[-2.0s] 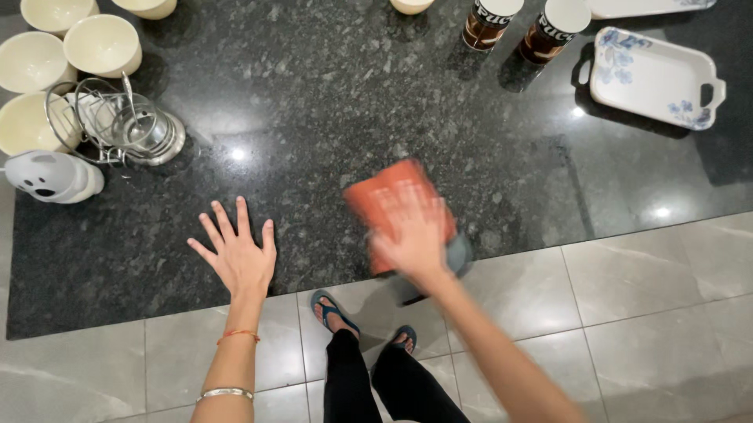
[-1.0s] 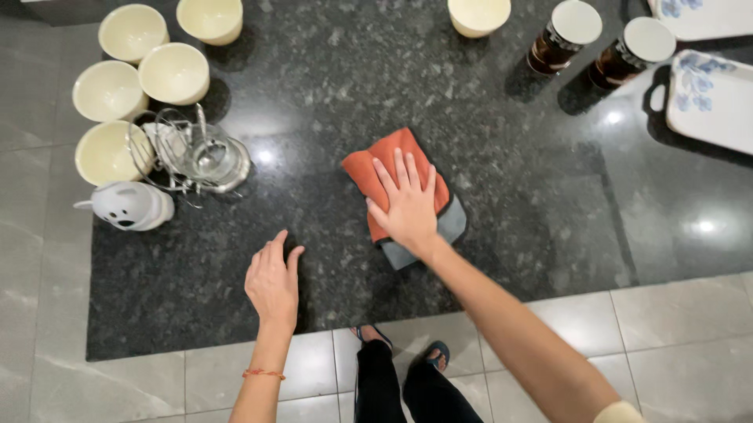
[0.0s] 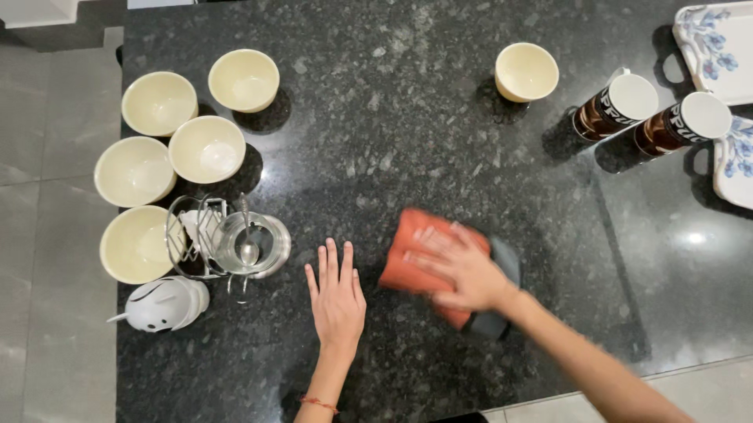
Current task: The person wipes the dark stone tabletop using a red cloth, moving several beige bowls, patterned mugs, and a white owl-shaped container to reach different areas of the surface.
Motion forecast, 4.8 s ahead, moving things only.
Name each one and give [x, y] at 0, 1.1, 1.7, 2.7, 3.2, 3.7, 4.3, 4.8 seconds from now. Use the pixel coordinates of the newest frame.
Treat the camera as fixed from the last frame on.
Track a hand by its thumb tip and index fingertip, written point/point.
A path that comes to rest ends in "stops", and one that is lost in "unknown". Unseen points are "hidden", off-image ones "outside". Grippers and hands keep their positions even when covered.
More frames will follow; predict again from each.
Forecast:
red and gray cloth: [449, 270] [418, 158] [359, 145] [426, 150] [442, 118] [434, 180] [455, 148] [407, 115]
beige bowl: [526, 73] [526, 73] [526, 73] [479, 70] [318, 115] [284, 155] [292, 141] [292, 141]
left hand: [355, 271]/[345, 242] [345, 175]/[315, 151] [317, 168]/[293, 149] [498, 108]/[477, 82] [353, 120]/[328, 136] [326, 161]/[285, 161] [368, 99]/[357, 88] [342, 85]/[320, 69]
right hand: [434, 295]/[411, 252] [378, 161]/[383, 120] [322, 153]/[319, 111] [395, 166]/[400, 121] [411, 122]/[418, 85] [418, 208]/[397, 167] [428, 167]/[424, 122] [379, 142]/[367, 95]

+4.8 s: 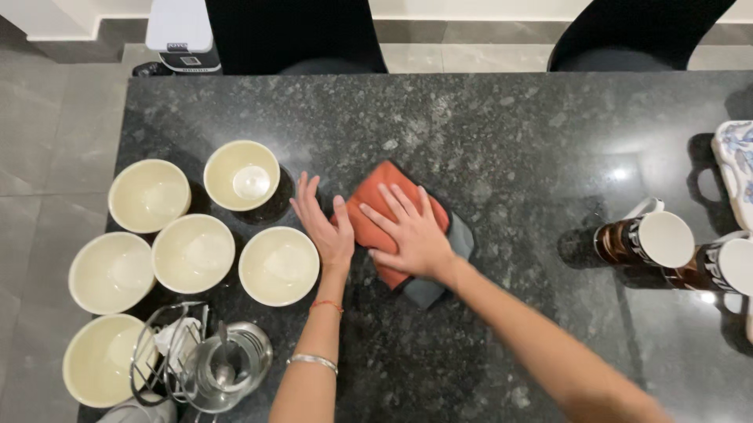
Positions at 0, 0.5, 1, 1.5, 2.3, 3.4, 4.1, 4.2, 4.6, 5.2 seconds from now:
red and gray cloth: [406, 233] [359, 192] [530, 170] [450, 139] [489, 132] [518, 118] [480, 157] [513, 139] [356, 142] [500, 144]
left hand: [339, 197]/[316, 177] [368, 202]/[333, 166] [372, 190]/[349, 160] [353, 136]/[324, 111] [342, 151]/[313, 128] [326, 154]/[314, 132] [325, 154]/[315, 129] [326, 150]/[316, 127] [332, 143]/[306, 117] [341, 143]/[318, 125]
right hand: [372, 256]/[365, 206] [336, 206]/[329, 165] [502, 152]/[539, 128] [417, 125]/[451, 97] [453, 123]/[483, 101] [495, 100]/[521, 75] [451, 155]/[460, 116] [484, 126]/[507, 94] [330, 146]/[324, 106] [475, 129]/[509, 100]

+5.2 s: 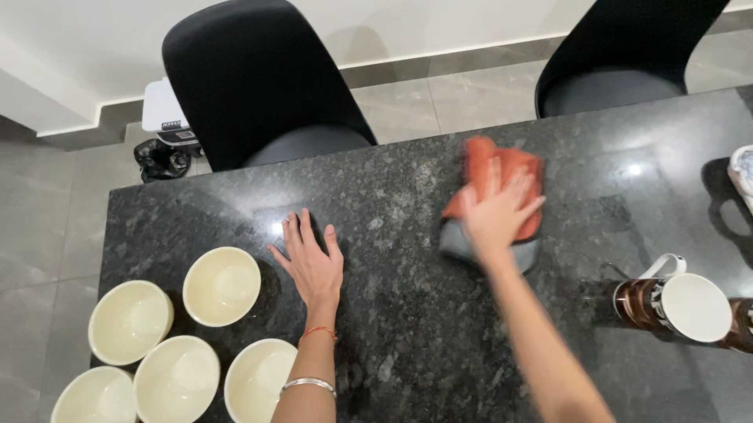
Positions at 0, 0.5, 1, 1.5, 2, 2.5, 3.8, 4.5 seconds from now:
red and gray cloth: [495, 203] [483, 237] [393, 289] [455, 227] [490, 294] [448, 406] outside outside
left hand: [329, 228]/[303, 211] [317, 224]/[315, 209] [316, 223]/[306, 206] [343, 229]/[318, 213] [320, 234]/[321, 217] [352, 246]/[316, 217] outside outside
right hand: [466, 190]/[497, 157] [460, 240]/[455, 201] [356, 299]/[353, 250] [424, 223]/[441, 184] [468, 302]/[452, 257] outside/[406, 380] outside/[437, 410] outside

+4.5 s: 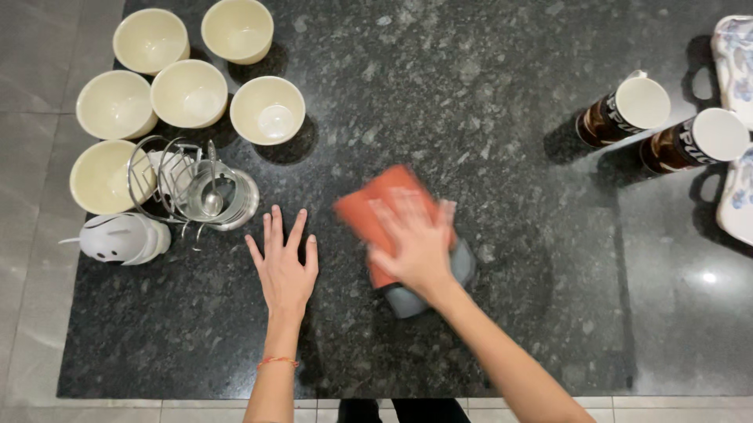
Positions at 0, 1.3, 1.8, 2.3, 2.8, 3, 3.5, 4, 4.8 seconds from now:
red and gray cloth: [404, 239] [436, 339] [554, 363] [384, 367] [590, 330] [466, 334] [540, 317] [380, 330] [417, 222]
left hand: [311, 239]/[302, 210] [327, 313]/[314, 282] [322, 313]/[311, 283] [321, 313]/[313, 278] [327, 308]/[314, 279] [322, 312]/[311, 283] [342, 317]/[293, 280] [315, 290]/[300, 270] [334, 231]/[316, 204]
right hand: [375, 251]/[378, 204] [403, 328]/[431, 292] [518, 345]/[552, 312] [345, 371]/[355, 324] [556, 302]/[605, 285] [431, 313]/[475, 288] [514, 303]/[538, 269] [352, 339]/[348, 291] [385, 229]/[398, 184]

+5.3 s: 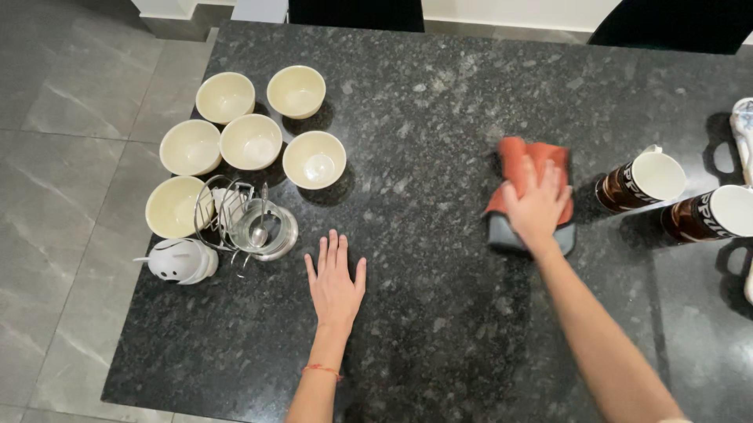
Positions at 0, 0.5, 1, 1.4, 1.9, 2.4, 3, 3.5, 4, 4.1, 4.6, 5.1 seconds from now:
red and gray cloth: [532, 196] [409, 219] [475, 158] [435, 158] [446, 154] [435, 96] [526, 68] [392, 81] [540, 64] [488, 65] [547, 85] [438, 159]
left hand: [362, 259]/[340, 236] [380, 181]/[364, 160] [404, 172]/[387, 147] [415, 131]/[393, 111] [390, 104]/[374, 84] [371, 72]/[350, 48] [370, 86]/[366, 66] [369, 74]/[353, 51] [375, 79]/[358, 57] [376, 81]/[358, 59] [381, 80]/[360, 63] [382, 81]/[372, 70]
right hand: [501, 186]/[524, 156] [381, 234]/[374, 195] [448, 156]/[466, 122] [408, 169]/[406, 134] [426, 165]/[423, 125] [412, 100]/[419, 62] [499, 57]/[524, 29] [371, 87]/[369, 53] [518, 49]/[553, 27] [464, 59]/[486, 28] [526, 75]/[547, 48] [419, 169]/[419, 127]

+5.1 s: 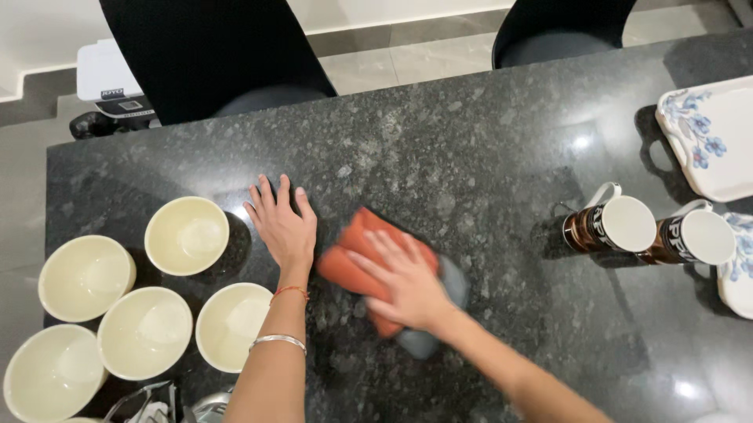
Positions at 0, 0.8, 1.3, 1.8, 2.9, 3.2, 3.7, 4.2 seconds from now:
red and gray cloth: [393, 280] [476, 341] [366, 376] [525, 343] outside outside outside outside
left hand: [299, 192]/[283, 177] [348, 265]/[328, 240] [320, 388]/[284, 359] [340, 407]/[313, 379] [323, 409]/[314, 405] outside outside outside
right hand: [374, 295]/[360, 248] [449, 349]/[445, 303] [336, 392]/[333, 343] [491, 330]/[517, 295] outside outside/[514, 396] outside outside/[593, 419]

